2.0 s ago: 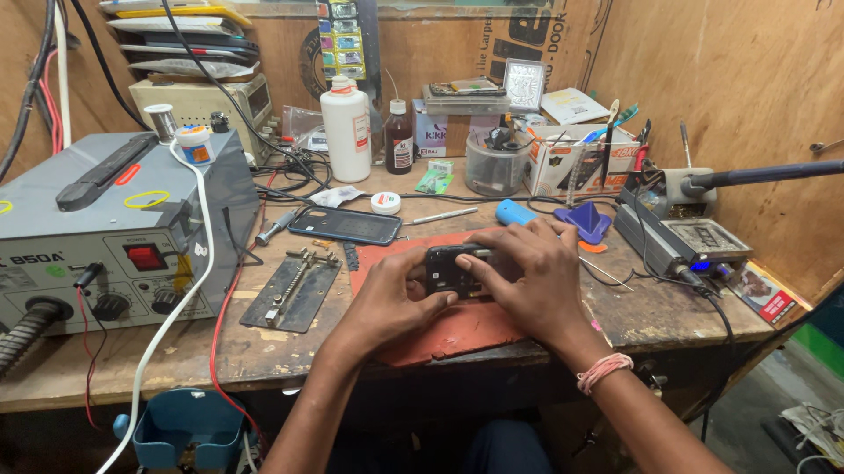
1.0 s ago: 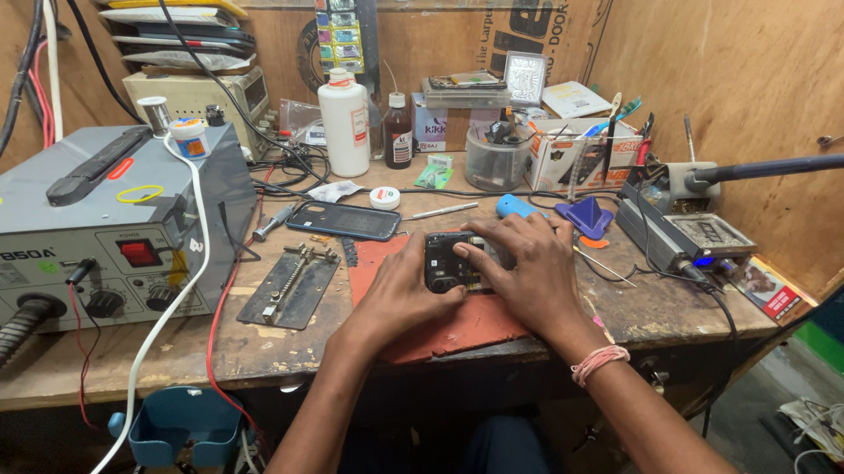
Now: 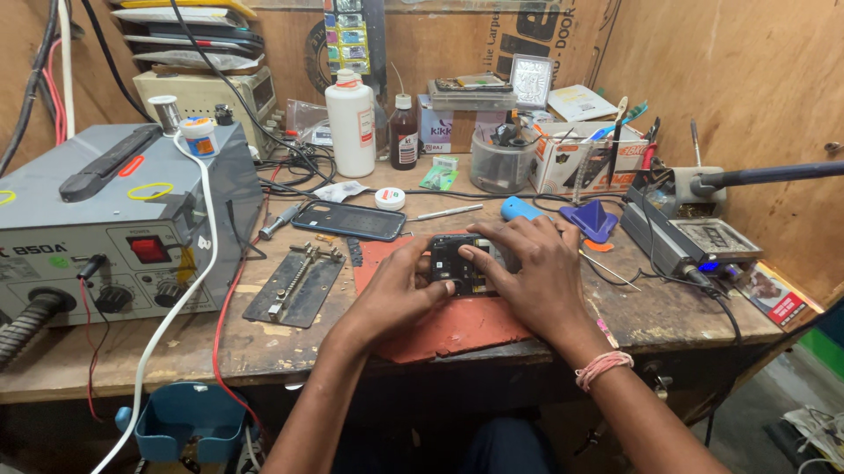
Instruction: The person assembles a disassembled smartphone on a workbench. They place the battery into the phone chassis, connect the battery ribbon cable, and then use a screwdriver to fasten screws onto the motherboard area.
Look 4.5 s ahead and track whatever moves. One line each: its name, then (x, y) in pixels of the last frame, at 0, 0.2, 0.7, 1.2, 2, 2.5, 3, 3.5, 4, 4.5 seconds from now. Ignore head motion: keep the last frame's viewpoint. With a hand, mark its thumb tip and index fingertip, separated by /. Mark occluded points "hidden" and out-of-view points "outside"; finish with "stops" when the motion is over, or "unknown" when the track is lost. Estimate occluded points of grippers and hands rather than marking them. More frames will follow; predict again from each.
opened black smartphone: (484, 265) (485, 266) (481, 261) (481, 268) (474, 278) (478, 285) stops
grey precision screwdriver: (281, 221) (281, 221) (281, 221) (281, 221) (281, 221) (281, 221) (281, 221) (302, 186) (322, 150) (485, 241)
left hand: (446, 287)/(449, 240) (433, 271)/(443, 249) (427, 261)/(436, 230) (342, 226)/(354, 207) (448, 300)/(439, 225) (452, 313)/(441, 241) (344, 199)/(344, 185) (278, 231)/(282, 222) (300, 173)/(299, 152) (472, 254)/(470, 215)
right hand: (466, 256)/(475, 229) (465, 255)/(474, 228) (463, 303)/(464, 222) (477, 304)/(459, 238) (461, 310)/(462, 250) (475, 310)/(459, 256) (482, 293)/(470, 251) (484, 290)/(472, 252) (466, 270)/(475, 227) (487, 246)/(493, 219)

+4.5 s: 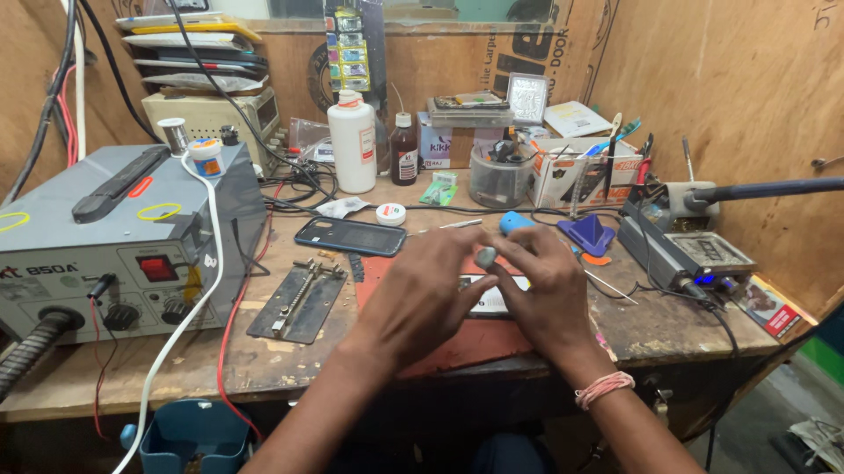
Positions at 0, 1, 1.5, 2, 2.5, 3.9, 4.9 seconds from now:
grey precision screwdriver: (485, 258) (491, 252) (505, 245) (527, 241) (529, 245) (570, 235) (495, 269)
left hand: (473, 270)/(470, 233) (398, 275)/(394, 243) (424, 320)/(427, 260) (440, 326)/(445, 296) (437, 327)/(436, 294) stops
right hand: (487, 262)/(492, 236) (494, 253)/(493, 244) (520, 240)/(523, 218) (538, 237)/(538, 220) (537, 238)/(534, 220) (574, 233)/(599, 202) (492, 284)/(500, 221)

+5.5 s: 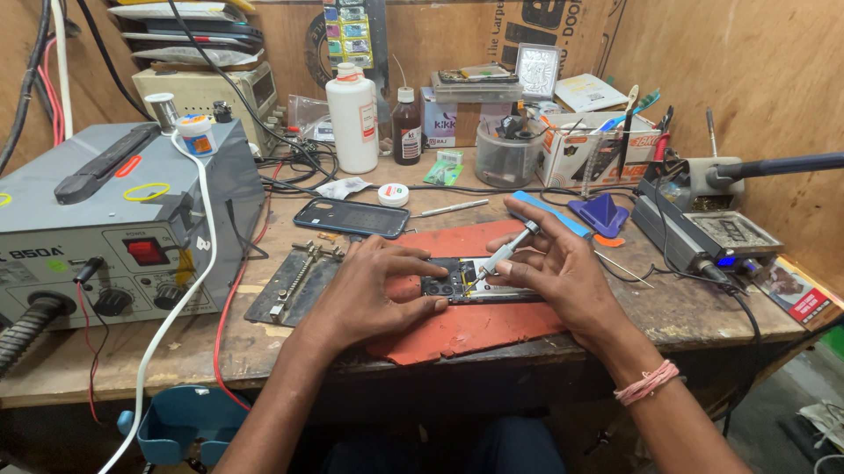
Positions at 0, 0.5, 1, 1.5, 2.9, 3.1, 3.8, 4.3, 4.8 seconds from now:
grey precision screwdriver: (502, 253) (500, 252) (495, 247) (468, 238) stops
left hand: (443, 312)/(441, 276) (445, 317)/(441, 276) (446, 311)/(445, 274) (446, 308)/(444, 271) (95, 273)/(90, 189) (136, 246)/(138, 174) (106, 220)/(121, 156) (162, 190)/(174, 126) (225, 185)/(242, 111)
right hand: (500, 268)/(508, 202) (496, 265)/(516, 188) (486, 267)/(507, 179) (453, 261)/(461, 195) (454, 270)/(460, 195) (454, 268)/(462, 193) stops

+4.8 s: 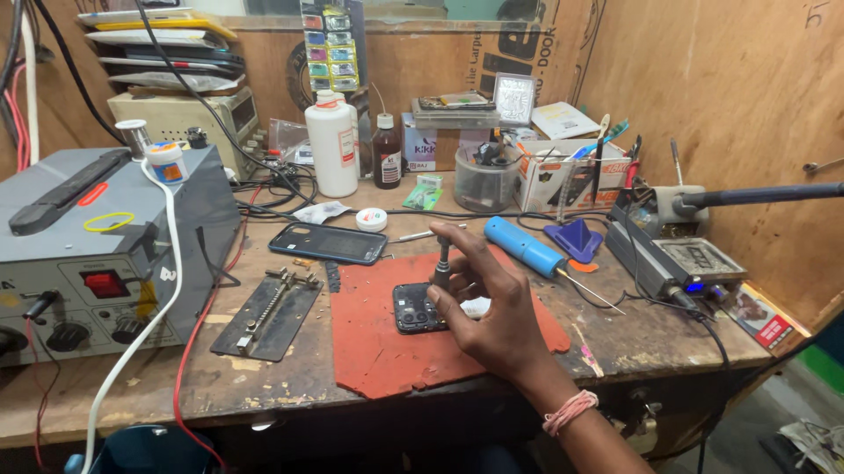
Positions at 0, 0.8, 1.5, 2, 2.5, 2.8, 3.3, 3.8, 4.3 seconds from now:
left hand: (173, 229)/(193, 151) (403, 302)/(401, 290) (428, 333)/(408, 276) (430, 336)/(411, 280) (429, 331)/(406, 279) stops
right hand: (433, 293)/(437, 224) (444, 280)/(441, 220) (434, 278)/(433, 215) (436, 281)/(439, 218) (437, 279)/(435, 220) (428, 271)/(425, 213) (441, 264)/(437, 213) stops

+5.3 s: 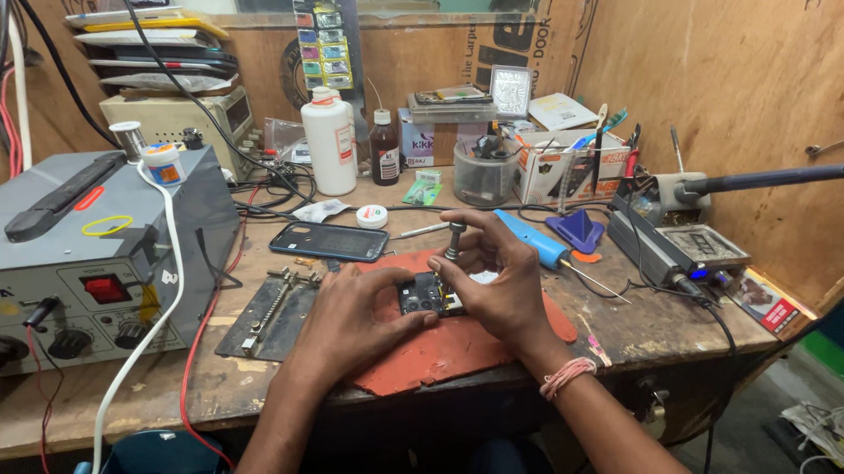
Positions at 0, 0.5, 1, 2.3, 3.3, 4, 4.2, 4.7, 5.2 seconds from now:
left hand: (430, 326)/(402, 279) (432, 325)/(403, 278) (421, 319)/(404, 279) (397, 303)/(404, 281) stops
right hand: (433, 264)/(444, 213) (441, 257)/(441, 207) (445, 256)/(442, 207) (447, 255)/(442, 209) (440, 257)/(442, 213) (440, 261)/(440, 216) (437, 260)/(443, 214) (436, 261)/(440, 214) (430, 262)/(437, 211)

